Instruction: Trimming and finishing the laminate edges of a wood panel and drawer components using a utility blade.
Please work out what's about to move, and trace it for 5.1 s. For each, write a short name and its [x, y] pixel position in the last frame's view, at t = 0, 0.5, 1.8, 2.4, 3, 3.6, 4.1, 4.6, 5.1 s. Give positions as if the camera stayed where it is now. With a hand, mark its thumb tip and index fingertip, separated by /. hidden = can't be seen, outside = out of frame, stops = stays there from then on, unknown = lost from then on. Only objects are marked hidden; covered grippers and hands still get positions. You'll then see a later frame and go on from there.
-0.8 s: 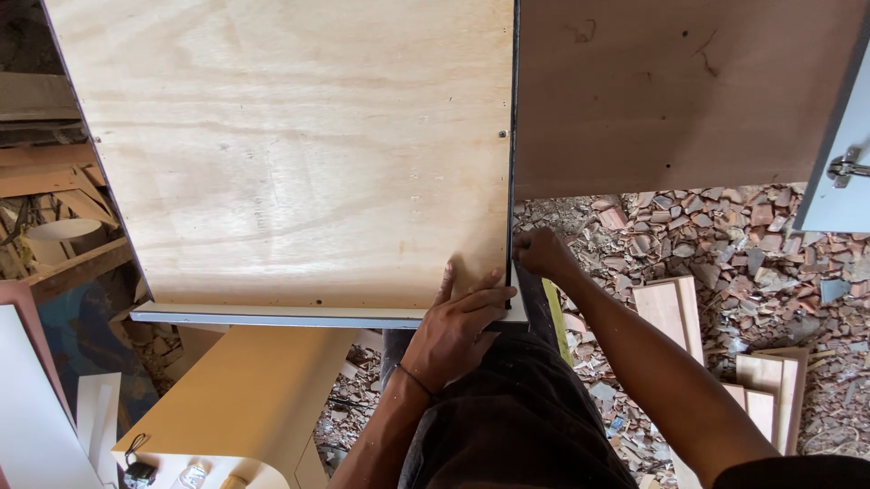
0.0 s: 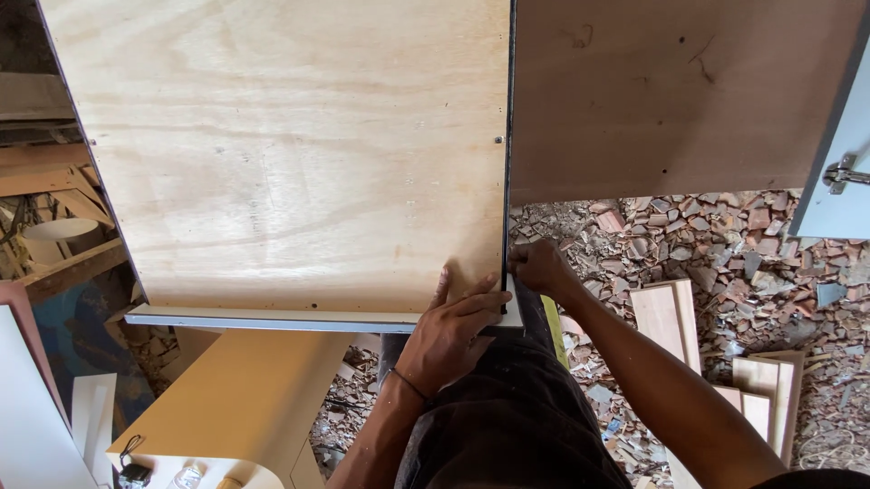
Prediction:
small utility blade: [511, 264] [512, 278] [521, 307] [529, 312] [621, 269] [583, 248] [507, 257] stops
left hand: [492, 342]/[500, 329] [491, 339]/[497, 330] [492, 337]/[499, 326] [498, 343]/[503, 327] [529, 349]/[519, 317] [521, 332]/[520, 327] [519, 335]/[517, 318] [513, 327]/[510, 317] [511, 328]/[507, 323]
right hand: [510, 264]/[509, 263] [511, 282]/[510, 283] [519, 310]/[519, 310] [526, 310]/[528, 313] [614, 275]/[619, 265] [573, 255]/[575, 249] [505, 256]/[508, 255] [511, 263]/[511, 262] [512, 258]/[511, 259]

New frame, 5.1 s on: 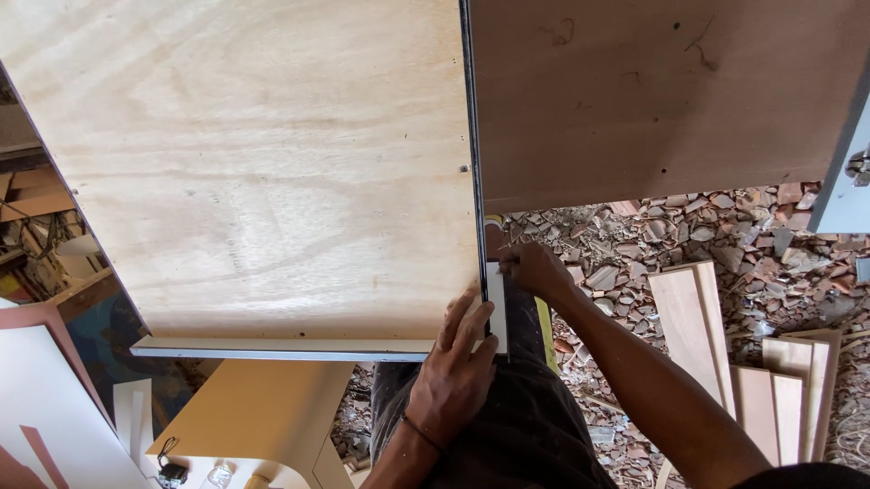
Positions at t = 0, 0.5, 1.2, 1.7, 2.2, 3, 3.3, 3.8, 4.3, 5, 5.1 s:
small utility blade: [500, 264] [497, 273] [500, 278] [499, 289] [503, 309] [501, 337] [503, 323] [515, 345] [561, 305] [510, 345] [518, 344]
left hand: [491, 353]/[488, 348] [491, 355]/[489, 347] [490, 353]/[488, 346] [488, 352]/[488, 346] [484, 351]/[484, 338] [501, 367]/[490, 335] [511, 335]/[496, 314] [496, 313]/[507, 317] [500, 360]/[493, 357] [485, 386]/[484, 344] [496, 386]/[497, 346]
right hand: [502, 266]/[502, 266] [501, 276]/[498, 278] [503, 280]/[501, 281] [503, 291]/[501, 292] [503, 311]/[502, 308] [501, 336]/[501, 334] [518, 325]/[509, 319] [513, 339]/[510, 329] [559, 306]/[556, 301] [513, 350]/[507, 342] [520, 349]/[514, 340]

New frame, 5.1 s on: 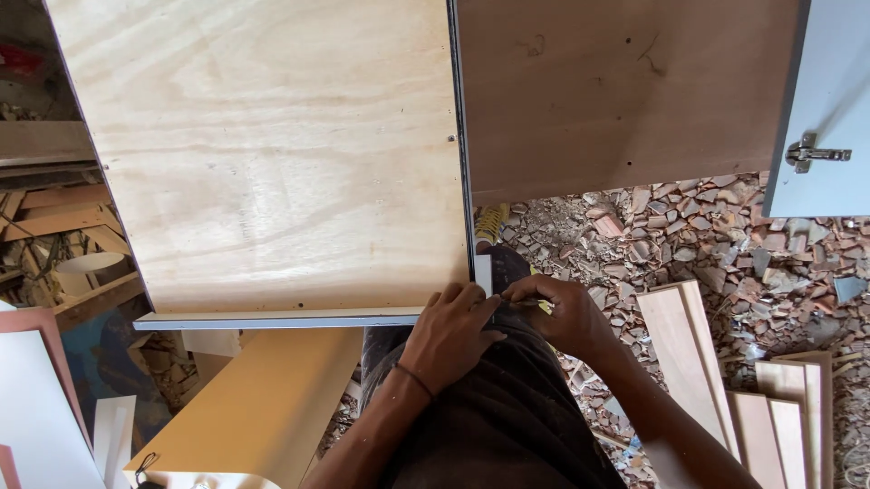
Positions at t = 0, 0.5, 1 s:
left hand: [499, 337]/[498, 299] [486, 330]/[488, 306] [414, 334]/[417, 305]

